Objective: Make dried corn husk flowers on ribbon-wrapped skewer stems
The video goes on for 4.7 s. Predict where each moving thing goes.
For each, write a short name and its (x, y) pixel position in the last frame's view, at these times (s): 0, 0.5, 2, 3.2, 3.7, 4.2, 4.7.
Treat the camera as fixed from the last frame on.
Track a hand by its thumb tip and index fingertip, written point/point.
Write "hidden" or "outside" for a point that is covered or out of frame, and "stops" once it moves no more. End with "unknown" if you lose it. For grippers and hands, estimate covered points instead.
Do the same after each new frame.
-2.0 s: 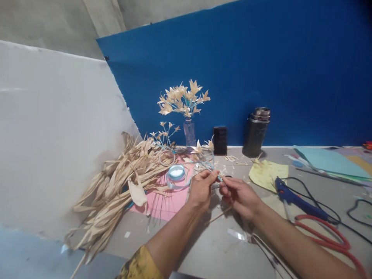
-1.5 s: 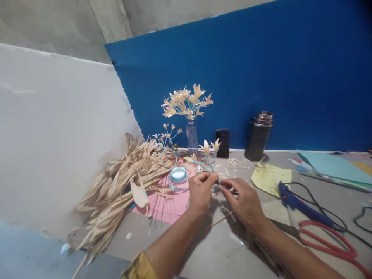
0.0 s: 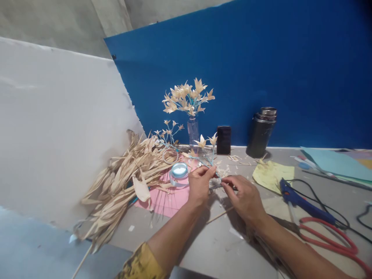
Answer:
corn husk flower sprig with blue ribbon-wrapped stem: (208, 157) (210, 157) (214, 156) (234, 166) (234, 168) (224, 161) (234, 153)
left hand: (218, 165)/(216, 176) (216, 166)/(213, 177) (220, 167)/(216, 178) (233, 182)/(234, 184) (229, 178)/(224, 181) (224, 174)/(221, 178) (222, 180)/(222, 180)
right hand: (222, 182)/(221, 183) (217, 191)/(217, 186) (215, 192)/(220, 194) (234, 169)/(237, 174) (233, 170)/(234, 174) (224, 177)/(223, 177) (226, 173)/(228, 180)

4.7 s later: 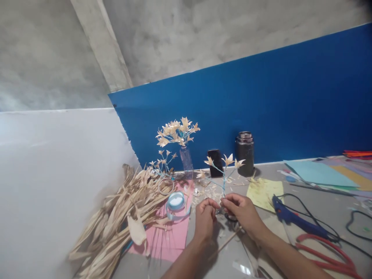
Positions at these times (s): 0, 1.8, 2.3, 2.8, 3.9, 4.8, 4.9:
corn husk flower sprig with blue ribbon-wrapped stem: (224, 178) (235, 177) (224, 189) (228, 184) (217, 182) (214, 181) (213, 180)
right hand: (219, 200)/(223, 206) (225, 193)/(224, 199) (222, 199)/(221, 202) (225, 194)/(225, 199) (220, 207)/(218, 213) stops

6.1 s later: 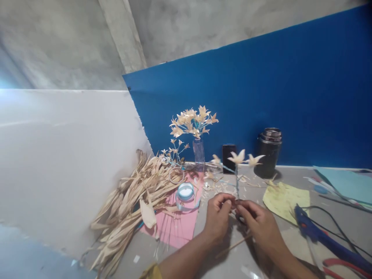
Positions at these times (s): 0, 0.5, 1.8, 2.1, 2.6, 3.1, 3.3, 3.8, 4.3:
corn husk flower sprig with blue ribbon-wrapped stem: (237, 175) (245, 175) (240, 170) (236, 170) (225, 176) (229, 179) (226, 179) (231, 182) (232, 179)
left hand: (233, 201)/(236, 202) (240, 205)/(240, 210) (235, 198)/(236, 210) (237, 202)/(238, 201) (233, 201)/(233, 210) (233, 202)/(232, 212) (232, 201)/(230, 210) (233, 202)/(235, 209) (233, 203)/(235, 208)
right hand: (239, 205)/(234, 206) (241, 204)/(239, 205) (239, 202)/(236, 206) (238, 203)/(235, 206) (233, 208)/(232, 217) (238, 211)/(233, 217) (238, 210)/(232, 216) (235, 207)/(232, 215) (239, 204)/(235, 206)

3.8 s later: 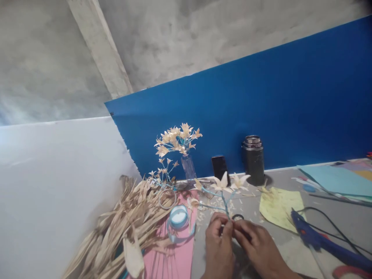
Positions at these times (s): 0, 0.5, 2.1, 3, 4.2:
corn husk flower sprig with blue ribbon-wrapped stem: (223, 198) (224, 193) (230, 212) (229, 209) (227, 199)
right hand: (232, 227)/(231, 237) (235, 222)/(232, 225) (234, 227)/(231, 230) (238, 210)/(240, 214) (230, 224)/(230, 233)

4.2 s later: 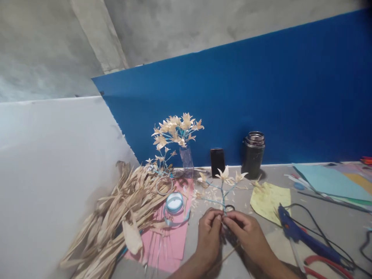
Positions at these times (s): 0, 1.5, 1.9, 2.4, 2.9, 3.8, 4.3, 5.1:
corn husk flower sprig with blue ribbon-wrapped stem: (222, 194) (216, 206) (207, 190) (211, 183) (213, 187) (219, 197) (220, 214) (145, 168)
right hand: (223, 217)/(222, 224) (225, 220)/(223, 224) (222, 224)/(222, 235) (227, 215)/(226, 225) (226, 220)/(234, 240) (225, 225)/(224, 231) (229, 224)/(224, 227) (225, 226)/(226, 235)

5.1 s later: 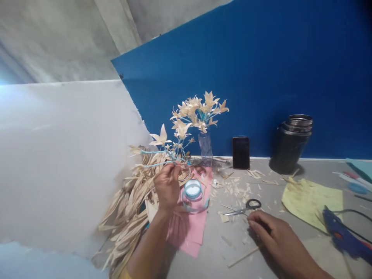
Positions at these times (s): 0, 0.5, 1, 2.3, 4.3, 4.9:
corn husk flower sprig with blue ribbon-wrapped stem: (164, 152) (173, 152) (176, 148) (173, 145) (180, 151) (180, 151)
left hand: (180, 165)/(183, 169) (179, 165)/(180, 168) (183, 156)/(180, 158) (176, 157)/(176, 160) (189, 169)/(188, 168) (228, 248)/(236, 253)
right hand: (251, 221)/(251, 230) (249, 225)/(249, 232) (248, 227)/(249, 235) (246, 232)/(248, 242) (246, 240)/(250, 251) (254, 222)/(256, 236)

